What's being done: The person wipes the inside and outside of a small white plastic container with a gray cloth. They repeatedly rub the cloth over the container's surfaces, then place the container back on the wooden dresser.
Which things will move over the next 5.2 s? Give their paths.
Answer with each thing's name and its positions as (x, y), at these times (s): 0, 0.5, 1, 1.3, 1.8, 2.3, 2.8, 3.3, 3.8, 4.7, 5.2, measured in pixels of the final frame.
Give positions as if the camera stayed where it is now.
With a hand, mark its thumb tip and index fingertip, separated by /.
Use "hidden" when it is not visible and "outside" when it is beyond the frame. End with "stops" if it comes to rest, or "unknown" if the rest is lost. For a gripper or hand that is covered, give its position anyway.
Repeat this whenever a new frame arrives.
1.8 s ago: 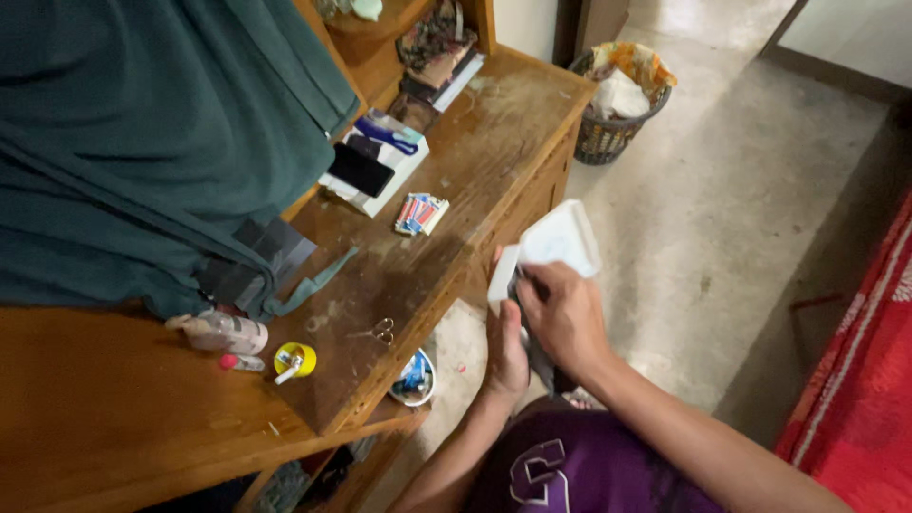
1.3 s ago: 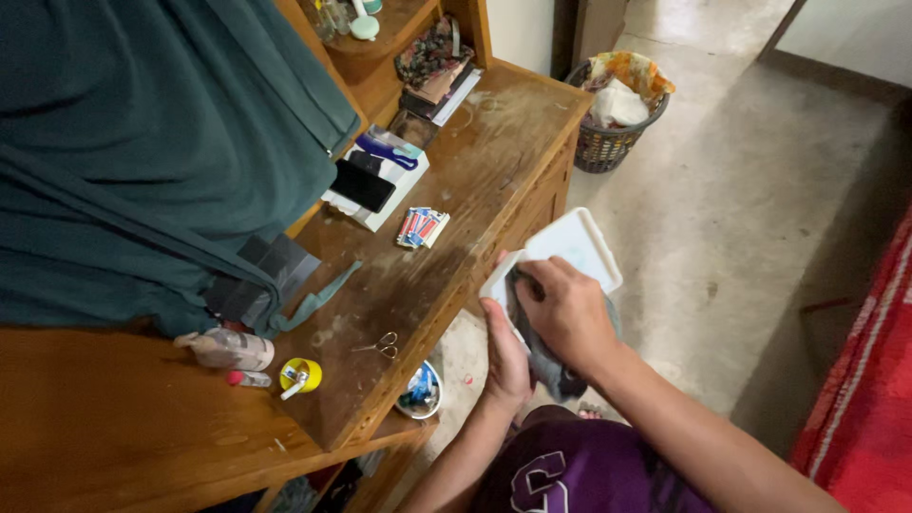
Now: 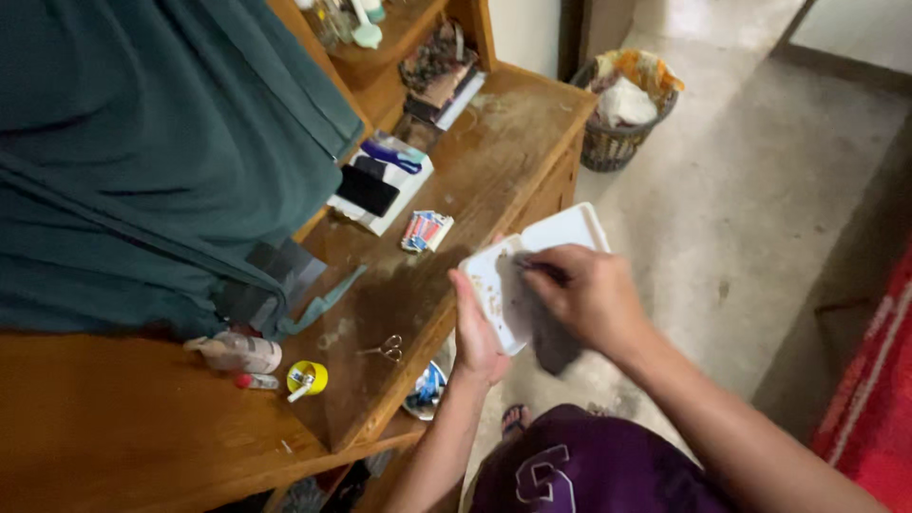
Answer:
white hinged plastic container: (527, 264) (531, 282) (538, 290) (537, 291) (535, 292) (428, 297) (399, 345) (469, 302) (489, 291) (501, 292) (506, 287)
gray cloth: (549, 328) (641, 327) (617, 337) (616, 336) (615, 335) (567, 356) (549, 354) (473, 374) (513, 384) (513, 378) (507, 377)
left hand: (452, 277)/(506, 243) (448, 277)/(505, 246) (445, 281)/(508, 248) (445, 281)/(508, 247) (444, 284)/(504, 249) (356, 339)/(387, 298) (384, 363)/(365, 333) (420, 348)/(438, 302) (422, 325)/(449, 283) (436, 319)/(465, 278) (434, 305)/(477, 270)
right hand: (534, 275)/(534, 262) (542, 341)/(545, 332) (521, 355)/(487, 309) (522, 353)/(489, 307) (520, 359)/(505, 343) (551, 279)/(559, 288) (521, 280)/(523, 297) (444, 337)/(445, 316) (462, 348)/(438, 332) (471, 337)/(461, 324) (457, 334)/(439, 319)

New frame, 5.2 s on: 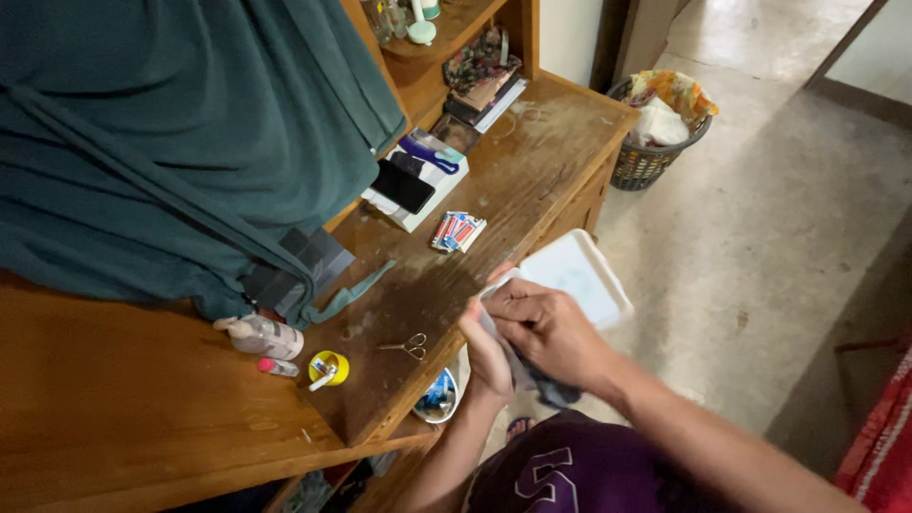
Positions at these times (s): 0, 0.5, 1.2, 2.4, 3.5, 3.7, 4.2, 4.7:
white hinged plastic container: (542, 286) (543, 298) (541, 270) (509, 282) (544, 262) (537, 260) (549, 265) (545, 270)
gray cloth: (542, 375) (543, 355) (540, 353) (613, 333) (535, 390) (594, 385) (599, 330) (540, 405)
left hand: (469, 298)/(512, 268) (471, 281)/(521, 272) (489, 288)/(510, 247) (432, 254)/(480, 235) (512, 294)/(511, 221) (493, 287)/(495, 212) (516, 299)/(508, 220) (512, 295)/(512, 227)
right hand: (494, 328)/(477, 311) (527, 319)/(515, 289) (528, 271)/(514, 270) (629, 275)/(609, 269) (531, 349)/(501, 326) (574, 343)/(552, 344) (526, 335)/(510, 301) (530, 366)/(507, 338)

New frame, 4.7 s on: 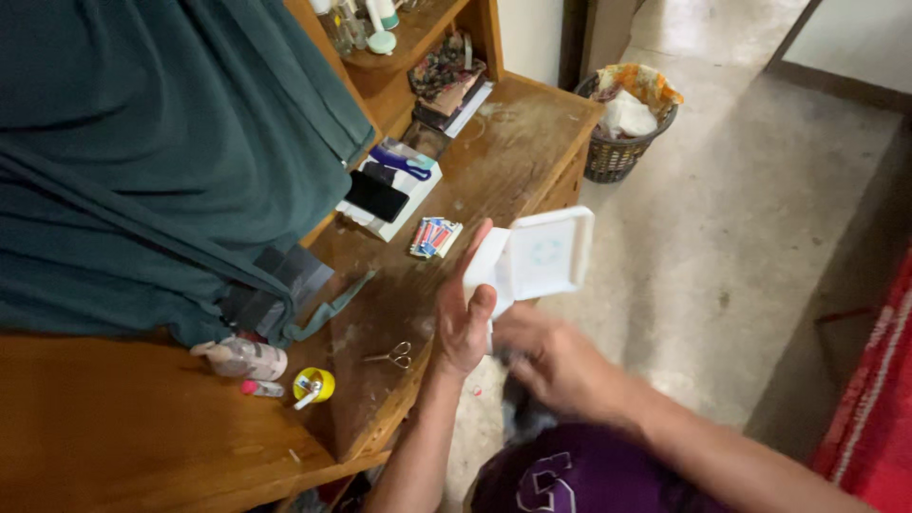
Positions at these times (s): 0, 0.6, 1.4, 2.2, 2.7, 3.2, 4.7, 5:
white hinged plastic container: (519, 265) (524, 259) (524, 268) (536, 282) (538, 288) (551, 296) (550, 296) (536, 288)
gray cloth: (527, 399) (543, 389) (519, 372) (511, 352) (534, 362) (602, 339) (531, 366) (523, 365)
left hand: (486, 293)/(484, 225) (480, 302)/(487, 223) (431, 280)/(478, 233) (436, 268)/(495, 233) (440, 277)/(505, 237) (459, 281)/(521, 241) (451, 282)/(514, 244) (443, 284)/(498, 246)
right hand: (514, 361)/(489, 336) (515, 339)/(491, 332) (511, 343)/(476, 315) (502, 337)/(470, 300) (529, 375)/(540, 365) (525, 384)/(533, 374) (525, 381)/(533, 373) (526, 365)/(531, 355)

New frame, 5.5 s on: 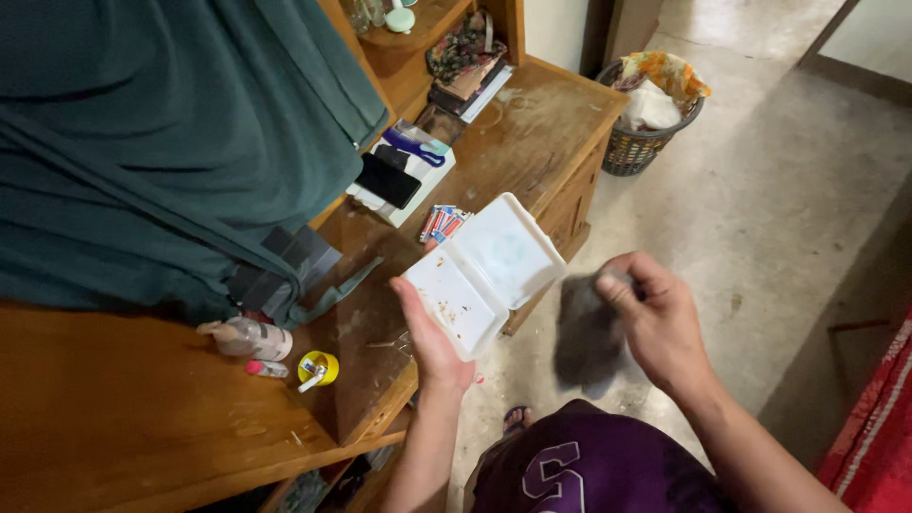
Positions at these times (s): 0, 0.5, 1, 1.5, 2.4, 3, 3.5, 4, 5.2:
white hinged plastic container: (480, 276) (550, 277) (563, 289) (570, 292) (552, 285) (531, 273) (481, 244) (536, 259) (558, 266)
gray cloth: (589, 331) (533, 321) (543, 313) (550, 313) (554, 322) (536, 325) (659, 288) (597, 329) (576, 306)
left hand: (392, 285)/(432, 242) (441, 279)/(505, 233) (451, 273)/(523, 241) (458, 276)/(532, 247) (452, 264)/(518, 237) (437, 259)/(495, 226) (381, 249)/(434, 200) (456, 272)/(492, 211) (485, 283)/(515, 218)
right hand: (599, 279)/(599, 282) (521, 331)/(506, 304) (529, 365)/(503, 342) (532, 365)/(505, 329) (535, 374)/(512, 352) (551, 337)/(530, 327) (760, 239)/(727, 215) (600, 315)/(584, 324) (546, 331)/(546, 325)

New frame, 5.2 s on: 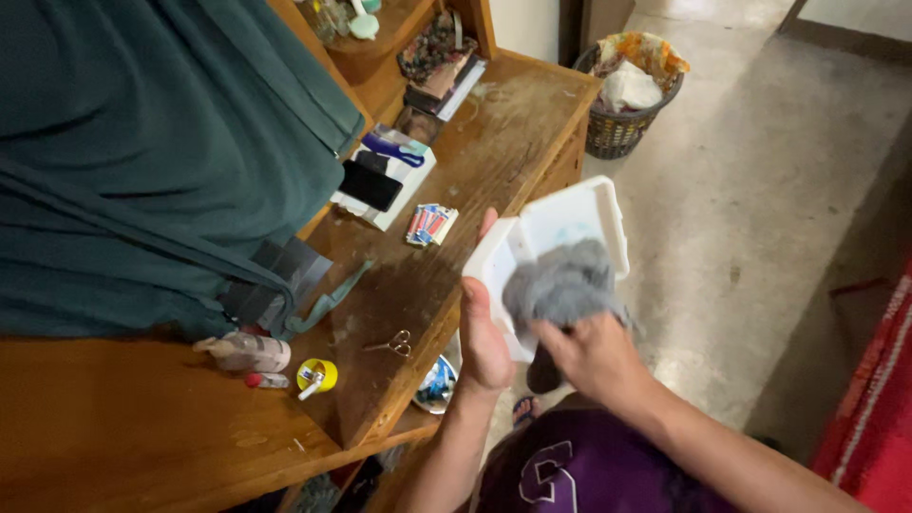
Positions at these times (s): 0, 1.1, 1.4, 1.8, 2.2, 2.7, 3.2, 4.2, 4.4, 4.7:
white hinged plastic container: (536, 259) (530, 248) (528, 262) (553, 271) (549, 274) (549, 270) (554, 272) (553, 273) (549, 277) (536, 266)
gray cloth: (561, 296) (534, 287) (528, 322) (532, 279) (523, 280) (517, 282) (527, 278) (531, 296) (526, 295) (525, 313)
left hand: (461, 284)/(492, 213) (481, 286)/(491, 207) (449, 267)/(488, 213) (466, 282)/(506, 229) (471, 283)/(506, 238) (469, 275)/(512, 230) (472, 276)/(514, 228) (494, 285)/(507, 237) (489, 283)/(508, 237) (462, 271)/(494, 229)
right hand: (534, 324)/(534, 318) (530, 319)/(545, 328) (556, 346)/(555, 347) (525, 313)/(536, 315) (524, 314)/(536, 321) (530, 306)/(535, 308) (535, 294)/(533, 289) (532, 287)/(539, 291) (531, 297)/(535, 300) (533, 316)/(529, 317)

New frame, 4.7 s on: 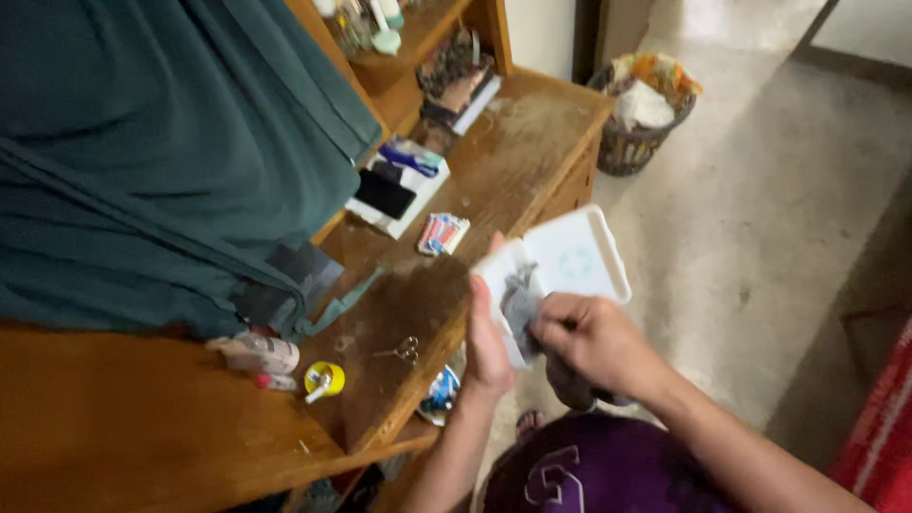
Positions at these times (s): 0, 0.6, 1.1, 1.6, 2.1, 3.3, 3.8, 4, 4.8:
white hinged plastic container: (542, 275) (556, 279) (561, 280) (563, 276) (567, 280) (561, 271) (568, 275) (566, 282) (551, 284)
gray cloth: (530, 321) (538, 300) (541, 300) (542, 296) (547, 301) (548, 314) (556, 320) (537, 316) (521, 296)
left hand: (469, 278)/(500, 238) (490, 286)/(514, 239) (497, 282)/(520, 241) (496, 280)/(522, 238) (502, 282)/(524, 242) (482, 268)/(523, 227) (498, 264)/(524, 232) (481, 257)/(533, 234) (462, 261)/(521, 237)
right hand: (537, 324)/(533, 325) (535, 284)/(545, 291) (536, 287)/(545, 295) (538, 284)/(538, 279) (544, 287)/(544, 282) (539, 292)/(526, 297) (541, 273)/(535, 280) (527, 310)/(523, 315) (525, 331)/(508, 303)

